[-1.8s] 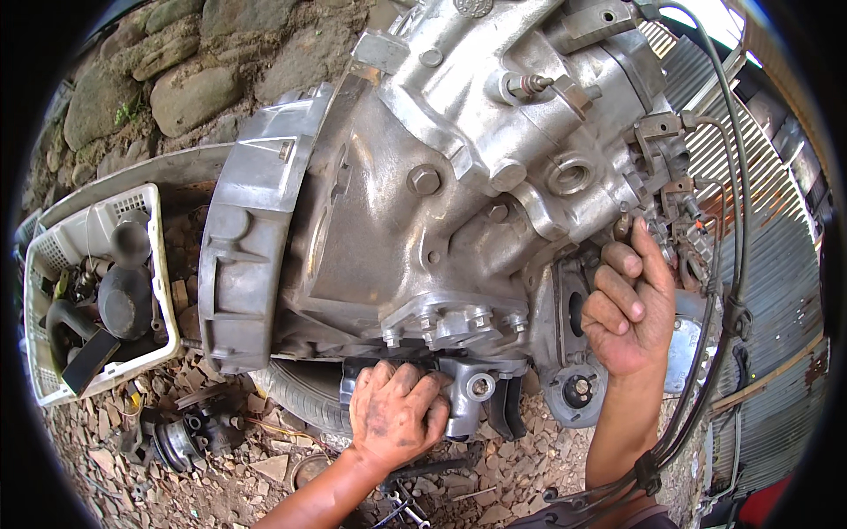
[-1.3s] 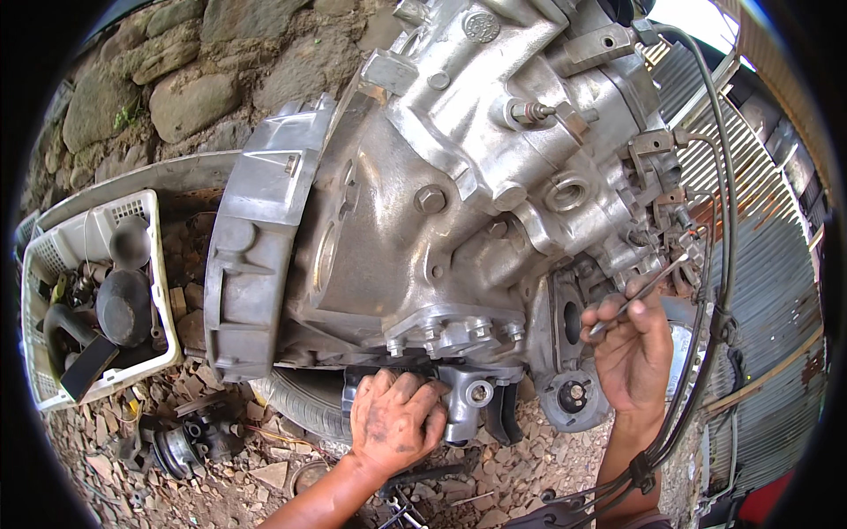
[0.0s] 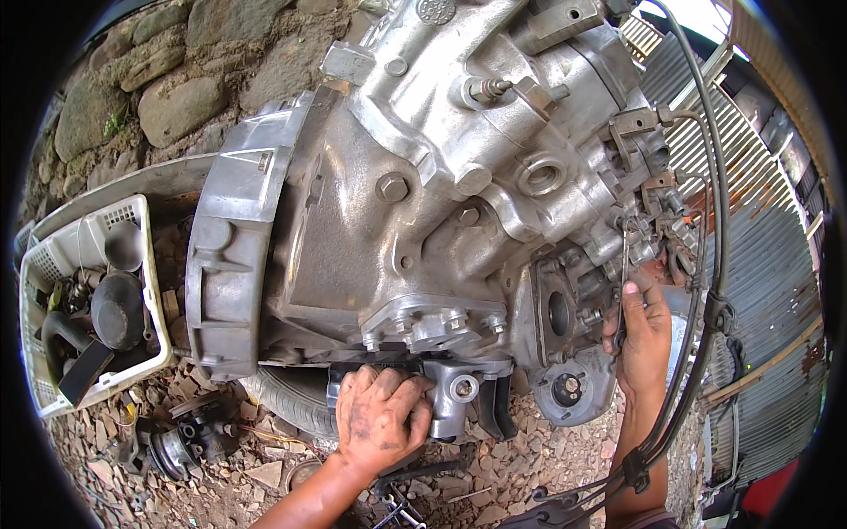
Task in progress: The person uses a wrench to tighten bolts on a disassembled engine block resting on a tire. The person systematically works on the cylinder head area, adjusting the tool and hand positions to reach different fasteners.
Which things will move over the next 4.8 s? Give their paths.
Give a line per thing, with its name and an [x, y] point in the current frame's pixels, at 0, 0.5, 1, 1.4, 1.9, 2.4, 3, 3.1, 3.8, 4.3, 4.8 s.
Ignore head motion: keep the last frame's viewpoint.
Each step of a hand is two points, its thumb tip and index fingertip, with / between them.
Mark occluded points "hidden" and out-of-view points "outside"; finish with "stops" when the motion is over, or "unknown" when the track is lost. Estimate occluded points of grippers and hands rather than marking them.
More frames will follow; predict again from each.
metal combination wrench: [625, 284] [610, 273] [603, 232] [654, 273] [640, 275] [631, 279] [628, 277] [623, 279] [600, 276] [595, 247] [614, 273]
right hand: [630, 282]/[620, 278] [610, 282]/[593, 292] [625, 228]/[611, 236] [658, 294]/[640, 279] [649, 283]/[639, 270] [635, 285]/[627, 278] [630, 280]/[622, 275] [627, 281]/[618, 279] [605, 272]/[593, 279] [620, 236]/[608, 244] [633, 258]/[611, 252]

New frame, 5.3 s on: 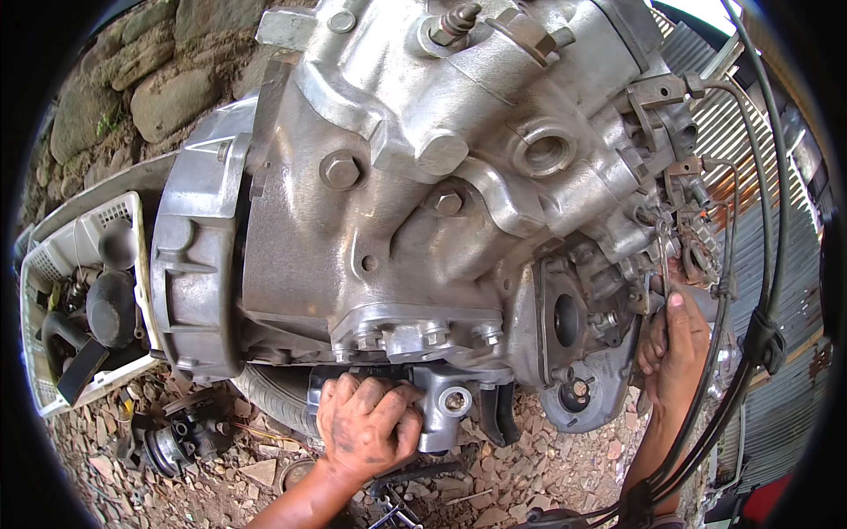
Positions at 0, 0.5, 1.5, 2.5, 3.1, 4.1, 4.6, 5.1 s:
metal combination wrench: [664, 278] [648, 277] [631, 282] [592, 238] [635, 254] [659, 289] [645, 283] [631, 278]
right hand: [680, 291]/[652, 284] [661, 278]/[628, 277] [631, 303]/[611, 329] [632, 223]/[606, 231] [649, 256]/[611, 246] [670, 305]/[658, 285] [644, 304]/[641, 285] [634, 292]/[612, 279]

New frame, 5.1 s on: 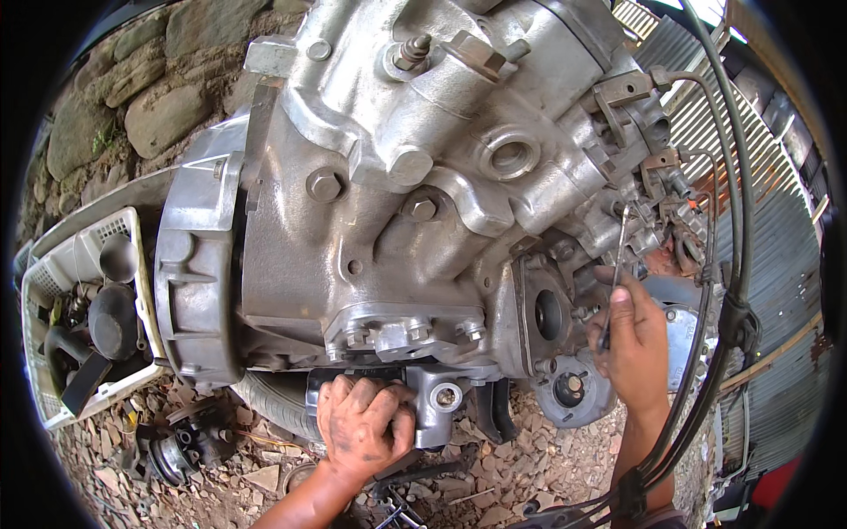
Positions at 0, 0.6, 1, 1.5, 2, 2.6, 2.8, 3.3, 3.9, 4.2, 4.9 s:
metal combination wrench: [617, 272] [618, 276] [603, 306] [600, 270] [622, 299] [613, 273] [617, 270] [619, 271] [707, 369] [684, 251] [655, 224]
left hand: [394, 406]/[404, 396] [407, 404]/[410, 397] [397, 409]/[402, 400] [369, 399]/[373, 394] [464, 379]/[490, 343] [512, 315]/[520, 278] [507, 315]/[513, 271] [506, 313]/[515, 279] [516, 305]/[513, 282] [523, 299]/[521, 283] [525, 304]/[523, 286]
right hand: [620, 286]/[599, 275] [627, 278]/[603, 296] [619, 282]/[592, 291] [597, 303]/[570, 303] [622, 316]/[605, 304] [611, 291]/[596, 289] [613, 287]/[606, 293] [614, 279]/[606, 277] [717, 371]/[712, 356] [699, 250]/[692, 245] [664, 216]/[664, 208]

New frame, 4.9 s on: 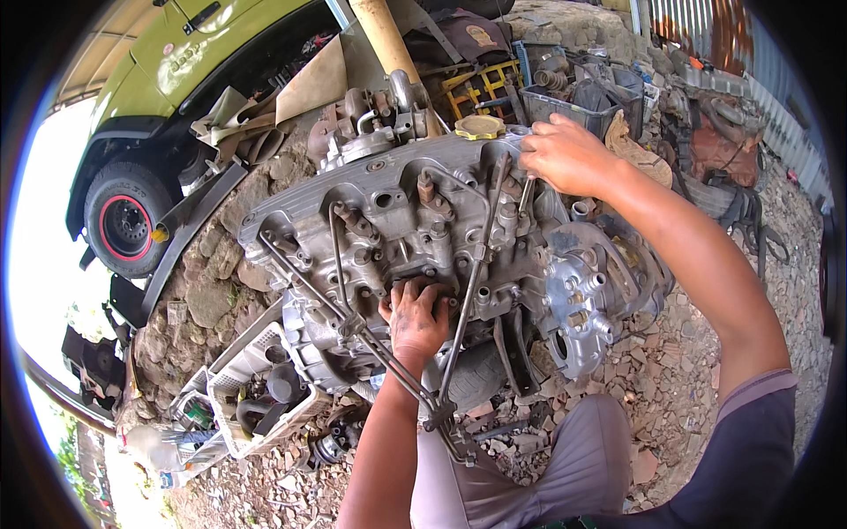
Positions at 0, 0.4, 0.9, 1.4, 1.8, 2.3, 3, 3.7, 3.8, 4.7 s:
metal combination wrench: [528, 188] [541, 196] [544, 203] [548, 206] [546, 188] [539, 196] [539, 192] [540, 198] [541, 197] [547, 192]
right hand: [534, 173]/[533, 165] [554, 183]/[554, 170] [560, 200]/[558, 196] [566, 205]/[553, 198] [566, 185]/[554, 181] [561, 195]/[549, 190] [550, 186]/[547, 179] [551, 193]/[551, 192] [553, 190]/[554, 188] [556, 190]/[553, 181]

